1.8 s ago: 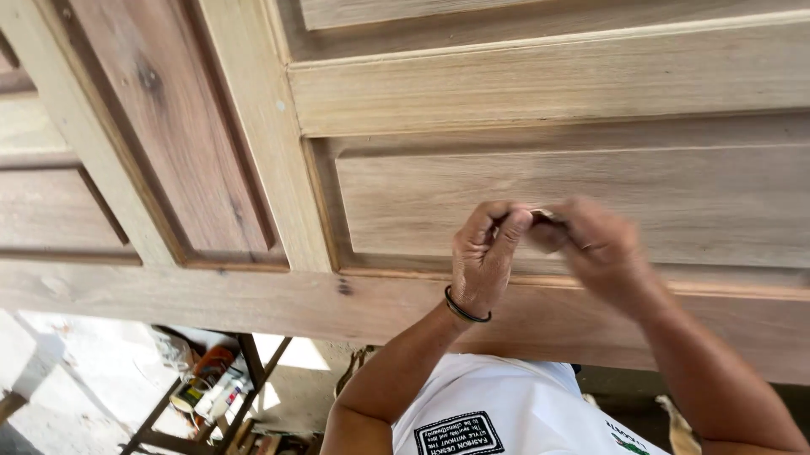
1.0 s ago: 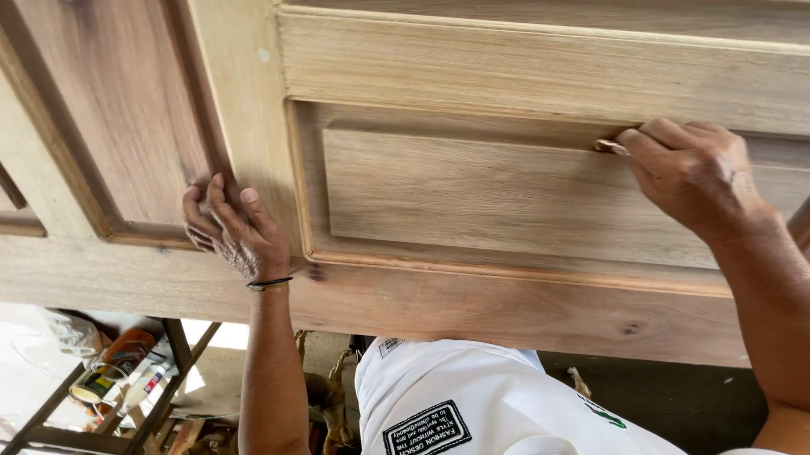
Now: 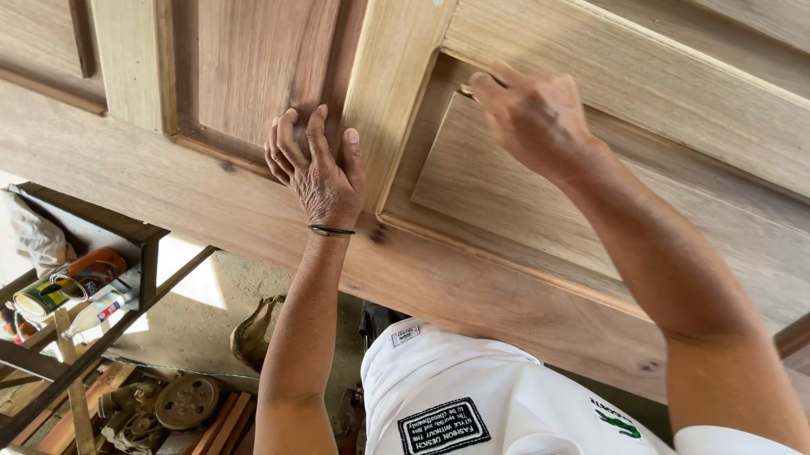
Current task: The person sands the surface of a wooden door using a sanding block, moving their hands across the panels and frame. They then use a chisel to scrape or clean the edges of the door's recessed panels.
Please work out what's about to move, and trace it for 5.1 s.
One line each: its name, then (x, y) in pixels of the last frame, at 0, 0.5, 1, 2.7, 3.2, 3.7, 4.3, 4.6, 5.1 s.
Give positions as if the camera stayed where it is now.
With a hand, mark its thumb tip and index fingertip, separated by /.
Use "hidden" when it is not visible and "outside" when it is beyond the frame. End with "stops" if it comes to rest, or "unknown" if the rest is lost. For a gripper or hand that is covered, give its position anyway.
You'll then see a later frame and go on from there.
folded piece of sandpaper: (467, 90) (488, 79) outside hidden hidden (640, 233) (494, 220) (499, 218) (506, 219)
left hand: (350, 132)/(323, 109) (365, 128)/(337, 103) (400, 136)/(368, 112) (687, 228)/(716, 174) (486, 229)/(455, 182) (456, 235)/(455, 167) (416, 82)/outside (430, 49)/outside (406, 98)/(385, 10)
right hand: (512, 90)/(505, 108) (509, 95)/(489, 103) outside unknown

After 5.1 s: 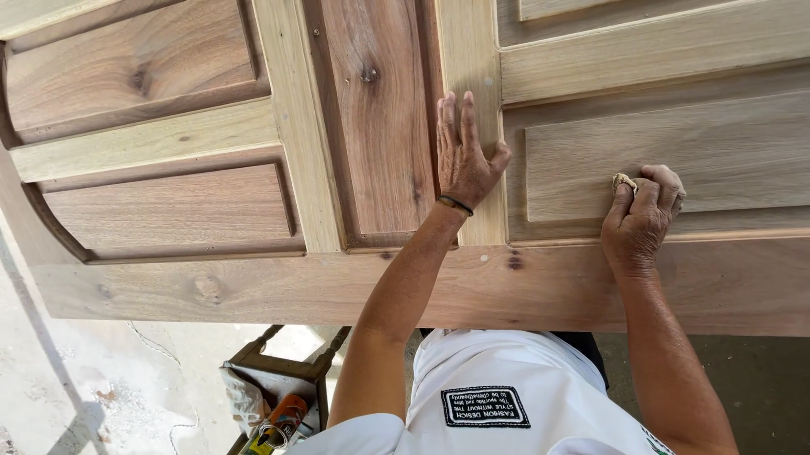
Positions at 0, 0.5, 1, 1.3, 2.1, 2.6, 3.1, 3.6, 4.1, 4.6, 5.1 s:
folded piece of sandpaper: (624, 183) (588, 154) (507, 109) (504, 121) (504, 117) (506, 110) (509, 107) (507, 112) (508, 104) (505, 110) (505, 233)
left hand: (499, 142)/(468, 94) (487, 135)/(461, 93) (380, 107)/(344, 86) stops
right hand: (627, 184)/(631, 187) (584, 154)/(583, 157) (503, 106)/(517, 128) (483, 122)/(503, 120) (500, 116)/(502, 117) (503, 108)/(506, 122) (502, 107)/(502, 121) (504, 107)/(501, 118) (503, 104)/(502, 117) (498, 117)/(498, 124) (504, 227)/(505, 237)

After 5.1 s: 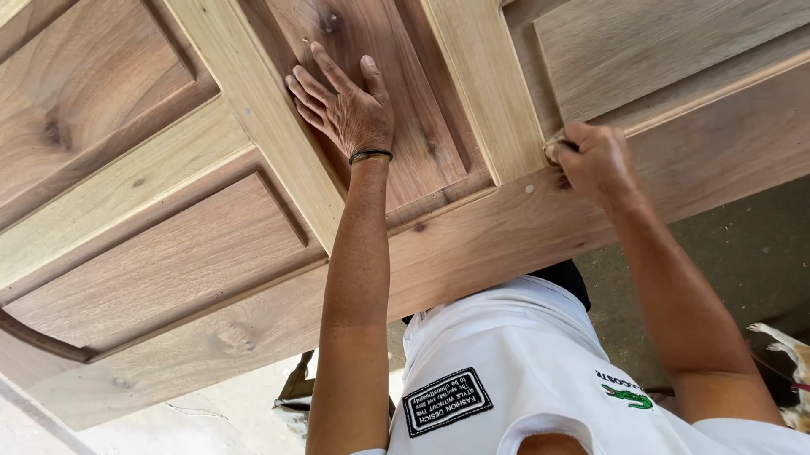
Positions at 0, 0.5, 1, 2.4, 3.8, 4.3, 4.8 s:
folded piece of sandpaper: (556, 149) (551, 132) (555, 136) (541, 103) outside outside outside
left hand: (365, 62)/(312, 48) (364, 61)/(312, 49) (365, 61)/(315, 48) (366, 61)/(315, 49) (396, 108)/(371, 130) (396, 107)/(369, 127) (394, 105)/(356, 120)
right hand: (552, 144)/(557, 154) (547, 128)/(552, 140) (550, 123)/(550, 137) (539, 97)/(543, 111) outside outside outside

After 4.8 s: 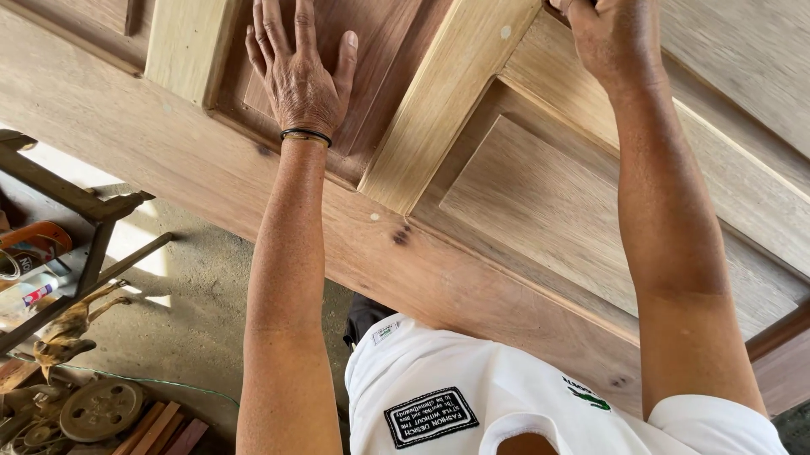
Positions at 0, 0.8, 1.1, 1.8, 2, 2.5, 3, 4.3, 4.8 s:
folded piece of sandpaper: (547, 65) (599, 17) (599, 21) (598, 29) (715, 109) (749, 132) (712, 96) hidden outside
left hand: (349, 33)/outside (351, 30)/outside (355, 29)/outside (358, 29)/outside (359, 26)/outside (357, 32)/outside (357, 33)/outside (349, 31)/outside (416, 65)/(387, 34)
right hand: (562, 0)/(565, 6) (585, 22)/(581, 32) (574, 13)/(577, 23) (603, 29)/(596, 33) (716, 107)/(712, 101) (751, 128)/(761, 135) (718, 85)/(732, 108) (661, 31)/(651, 46) outside

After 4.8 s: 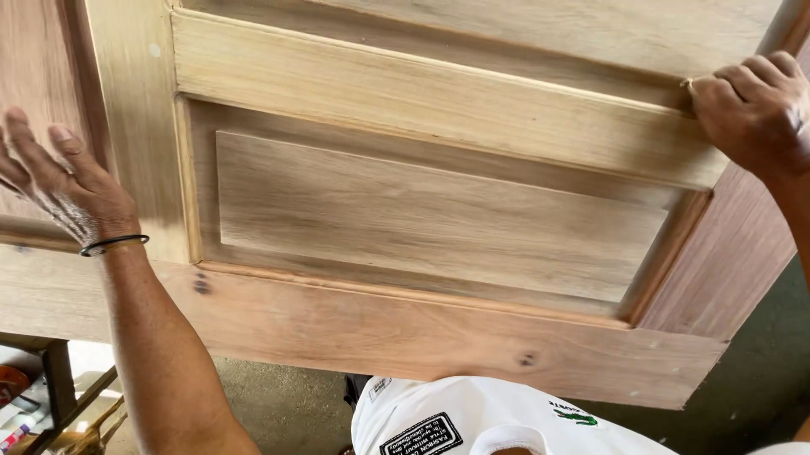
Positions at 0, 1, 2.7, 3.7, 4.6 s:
folded piece of sandpaper: (688, 85) outside hidden (291, 226) (160, 233)
left hand: (50, 128)/(9, 109) (663, 150)/(623, 69) (177, 264)/(115, 235) (39, 310)/(12, 278) (104, 348)/(130, 328)
right hand: (694, 68)/(714, 105) outside (501, 170)/(499, 166) (290, 215)/(304, 237) (165, 229)/(158, 230)

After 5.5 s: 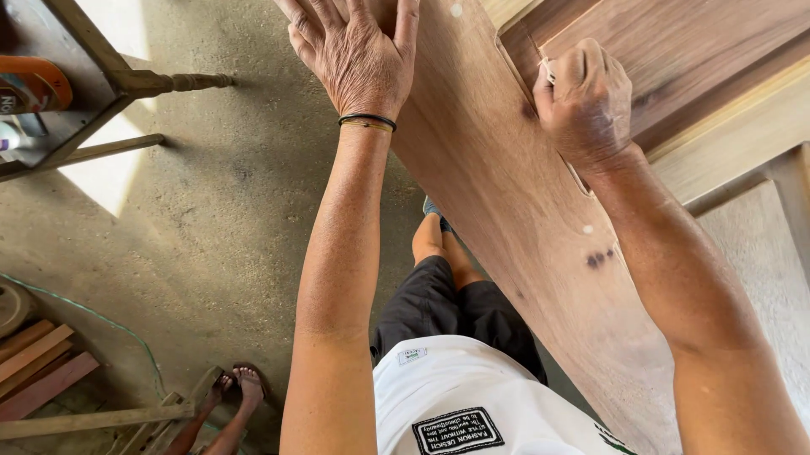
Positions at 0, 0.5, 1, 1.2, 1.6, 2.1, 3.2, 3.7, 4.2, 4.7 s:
folded piece of sandpaper: (547, 70) (535, 45) (540, 38) (565, 13) (576, 17) outside outside outside outside outside
right hand: (546, 64)/(563, 74) (537, 41)/(552, 58) (546, 34)/(552, 53) (574, 17)/(574, 29) (569, 21)/(578, 23) (583, 1)/outside outside outside outside outside

